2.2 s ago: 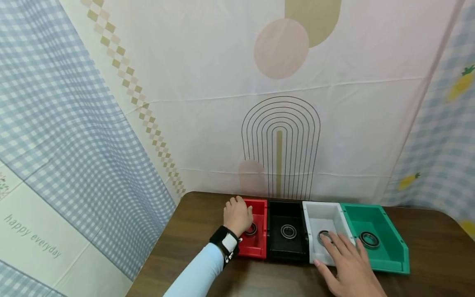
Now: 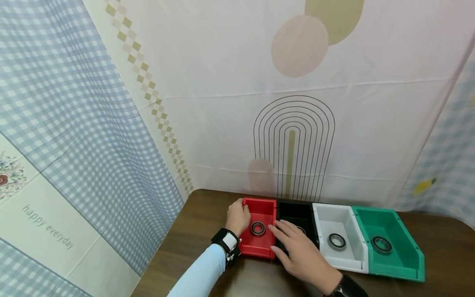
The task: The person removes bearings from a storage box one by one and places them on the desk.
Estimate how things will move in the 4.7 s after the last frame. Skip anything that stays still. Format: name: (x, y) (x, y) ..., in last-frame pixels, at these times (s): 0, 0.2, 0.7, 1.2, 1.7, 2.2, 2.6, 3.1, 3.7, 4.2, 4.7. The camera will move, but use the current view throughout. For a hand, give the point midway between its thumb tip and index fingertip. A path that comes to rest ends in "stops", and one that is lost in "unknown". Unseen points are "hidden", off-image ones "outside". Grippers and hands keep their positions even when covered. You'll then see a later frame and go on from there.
black and silver ball bearing: (258, 229) (258, 229) (258, 229) (255, 230) (255, 230) (255, 230) (255, 230) (254, 234) (257, 249) (256, 278) (252, 286)
right hand: (271, 236) (261, 234) (254, 226) (260, 233) (260, 232) (260, 234) (260, 233) (256, 233) (256, 250) (256, 283) outside

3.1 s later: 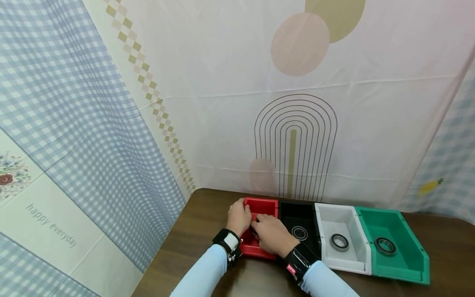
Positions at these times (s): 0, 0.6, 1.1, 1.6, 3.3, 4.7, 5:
black and silver ball bearing: (255, 233) (257, 250) (257, 279) (253, 287) (250, 290) (255, 290) (255, 290)
left hand: (249, 202) (249, 200) (249, 200) (248, 201) (248, 201) (260, 225) (259, 227)
right hand: (257, 233) (257, 250) (257, 283) outside (245, 294) (336, 231) (335, 232)

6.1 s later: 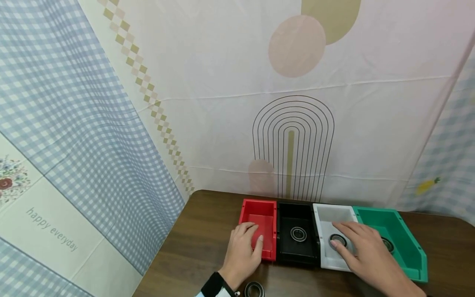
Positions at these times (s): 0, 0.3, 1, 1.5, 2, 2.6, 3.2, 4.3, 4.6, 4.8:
left hand: (263, 230) (267, 228) (279, 216) stops
right hand: (331, 232) (330, 233) (330, 237) (330, 239) (322, 243) (308, 242) (297, 236) stops

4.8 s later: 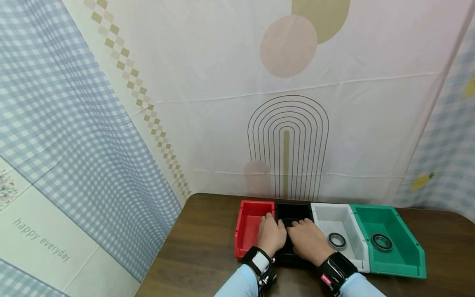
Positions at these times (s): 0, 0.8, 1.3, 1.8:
black and silver ball bearing: hidden hidden (291, 238) (294, 253)
right hand: (295, 239) (294, 237) (289, 230) (289, 252)

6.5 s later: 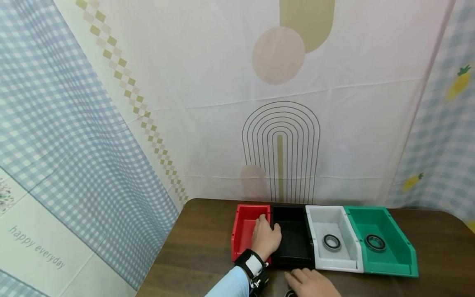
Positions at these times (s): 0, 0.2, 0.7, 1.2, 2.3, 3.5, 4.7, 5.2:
left hand: (273, 218) (273, 219) (269, 235) (273, 244) (300, 223) (313, 222) stops

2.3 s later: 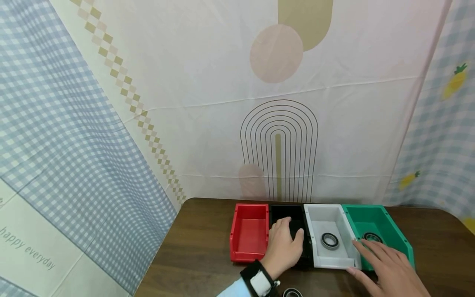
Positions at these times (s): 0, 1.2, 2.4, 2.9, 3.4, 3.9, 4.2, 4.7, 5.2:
left hand: (298, 222) (311, 221) (310, 218) stops
right hand: (350, 254) (348, 255) (335, 259) (333, 254) (325, 243) stops

